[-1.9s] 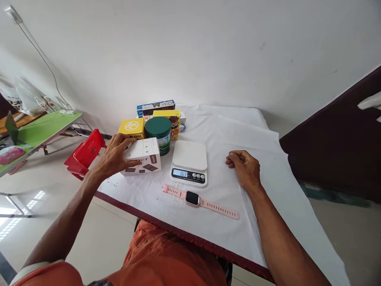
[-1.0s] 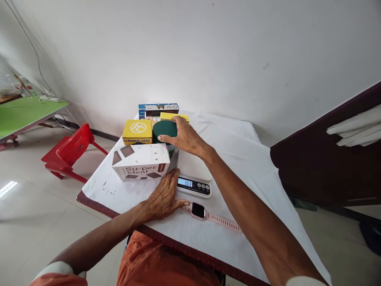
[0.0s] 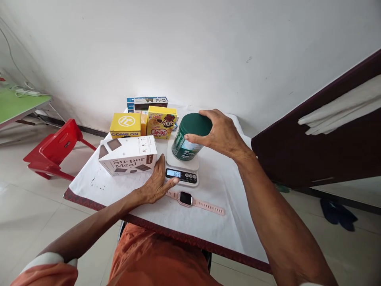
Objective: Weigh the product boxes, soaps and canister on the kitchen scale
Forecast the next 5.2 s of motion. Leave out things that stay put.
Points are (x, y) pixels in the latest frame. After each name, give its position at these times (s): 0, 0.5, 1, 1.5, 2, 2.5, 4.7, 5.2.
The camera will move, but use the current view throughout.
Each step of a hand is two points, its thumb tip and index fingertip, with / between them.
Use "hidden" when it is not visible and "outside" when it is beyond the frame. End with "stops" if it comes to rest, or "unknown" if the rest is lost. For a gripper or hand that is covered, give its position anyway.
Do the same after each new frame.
green canister: (190, 137) (194, 139) (198, 139) (198, 139) (199, 139) (227, 121) (222, 107) (221, 108)
left hand: (177, 179)/(165, 155) (174, 151)/(166, 143) (176, 153)/(169, 143) (174, 167)/(169, 146) (168, 160)/(166, 147) (169, 158)/(166, 147) (178, 160)/(171, 145) (193, 214)/(193, 190)
right hand: (183, 137)/(192, 115) (188, 136)/(197, 116) (213, 128)/(215, 113) (245, 139)/(228, 140) (193, 145)/(221, 116) (218, 121)/(246, 107) (215, 114)/(233, 101) (227, 228)/(229, 220)

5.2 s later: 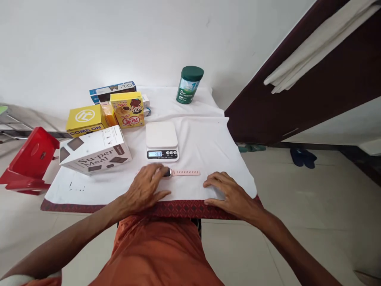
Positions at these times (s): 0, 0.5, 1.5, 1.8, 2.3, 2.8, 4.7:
yellow snack box with chocolate picture: (128, 110) (128, 110) (128, 110) (131, 105) (167, 122) (166, 126) (203, 83)
left hand: (170, 192)/(169, 170) (153, 201)/(158, 207) (163, 158)/(150, 133) (150, 147)/(141, 133) (139, 143)/(139, 134) (137, 143)/(138, 133) (143, 142)/(142, 136)
right hand: (203, 195)/(204, 189) (221, 201)/(214, 206) (129, 112)/(133, 89) (125, 100)/(135, 94) (162, 124)/(171, 111) (215, 110)/(198, 117) (193, 89)/(205, 89)

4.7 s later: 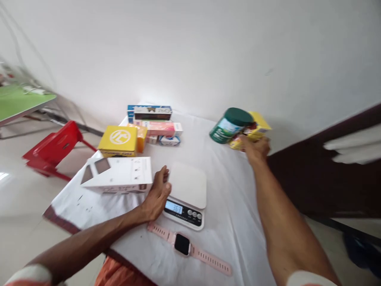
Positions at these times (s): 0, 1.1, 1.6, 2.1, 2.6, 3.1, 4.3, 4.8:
white Super Meal box: (118, 175) (99, 197) (212, 170) (203, 173) (201, 172) (200, 169) (233, 146) (239, 143)
yellow COME ON box: (118, 141) (118, 141) (118, 141) (118, 141) (118, 141) (118, 141) (118, 141) (114, 152)
right hand: (238, 133)/(254, 137) (120, 230)/(131, 181) (223, 198)/(242, 168) (214, 195)/(222, 164) (338, 192)/(286, 156) (209, 199)/(217, 169) (216, 153)/(248, 134) (108, 163)/(121, 125)

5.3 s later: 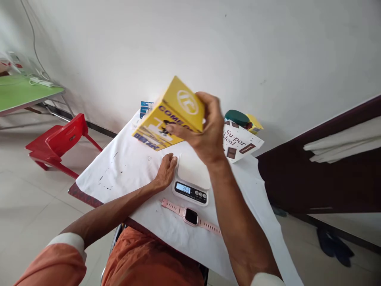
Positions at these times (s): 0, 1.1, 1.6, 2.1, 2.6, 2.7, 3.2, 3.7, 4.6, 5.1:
yellow COME ON box: (170, 116) (214, 156) (220, 155) (222, 130) (223, 115) (220, 117) (228, 117) stops
orange soap pack: (157, 127) (157, 127) (157, 127) (157, 127) (157, 127) (157, 127) (162, 127) (153, 127) (211, 155) (213, 156)
left hand: (175, 156)/(175, 155) (180, 156)/(176, 149) (214, 157)/(211, 131) unknown
right hand: (167, 130)/(190, 94) (239, 163)/(252, 139) (247, 171)/(237, 171) (248, 169)/(237, 171) (246, 168)/(235, 170) (243, 168)/(233, 171) (237, 170)/(231, 171) (238, 170)/(232, 172) (236, 169)/(232, 171) (234, 170)/(231, 171)

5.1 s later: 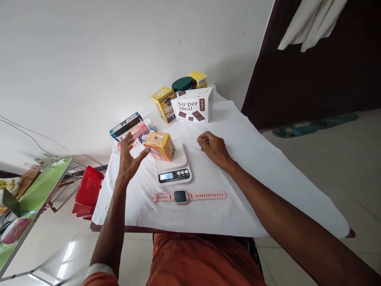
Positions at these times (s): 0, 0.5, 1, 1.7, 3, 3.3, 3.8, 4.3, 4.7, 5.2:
orange soap pack: (160, 146) (163, 140) (180, 119) stops
pink toothpaste box: (137, 131) (137, 131) (137, 131) (137, 132) (169, 149) (169, 150) (172, 148) (204, 125) (214, 123) (205, 126)
left hand: (149, 149)/(133, 131) (161, 146)/(163, 130) (181, 122)/(178, 111) (136, 144)/(128, 135) (160, 160)/(155, 146) (154, 148)/(149, 136) (171, 157)/(167, 142) (196, 135)/(194, 125) (205, 131)/(204, 126) (132, 126)/(126, 119)
right hand: (198, 139)/(199, 141) (199, 139)/(200, 141) (199, 139)/(199, 141) (197, 141)/(198, 142) (198, 139)/(199, 140) (211, 128)/(211, 132) (203, 142)/(209, 150) (209, 160)/(214, 168) (210, 164)/(214, 170) (208, 164)/(212, 170)

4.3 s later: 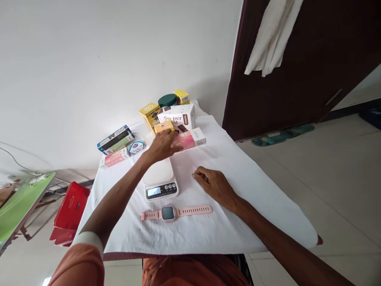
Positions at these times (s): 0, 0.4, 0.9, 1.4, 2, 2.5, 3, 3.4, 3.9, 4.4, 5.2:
pink toothpaste box: (187, 140) (197, 137) (189, 141) stops
black and white R&O box: (115, 137) (115, 137) (116, 137) (118, 136) (156, 163) (156, 165) (156, 165) (156, 165) (163, 156) (188, 131) (185, 136)
left hand: (181, 149)/(178, 139) (189, 145)/(189, 140) (120, 139)/(114, 132) (115, 143)/(110, 140) (151, 171)/(147, 163) (144, 164)/(142, 154) (136, 169)/(134, 160) (144, 171)/(140, 159) (156, 162)/(154, 155) (185, 139)/(182, 135) (125, 163)/(119, 154)
right hand: (193, 174)/(198, 181) (194, 177)/(198, 183) (193, 178)/(197, 183) (193, 176)/(197, 182) (193, 176)/(196, 181) (174, 214)/(162, 222) unknown

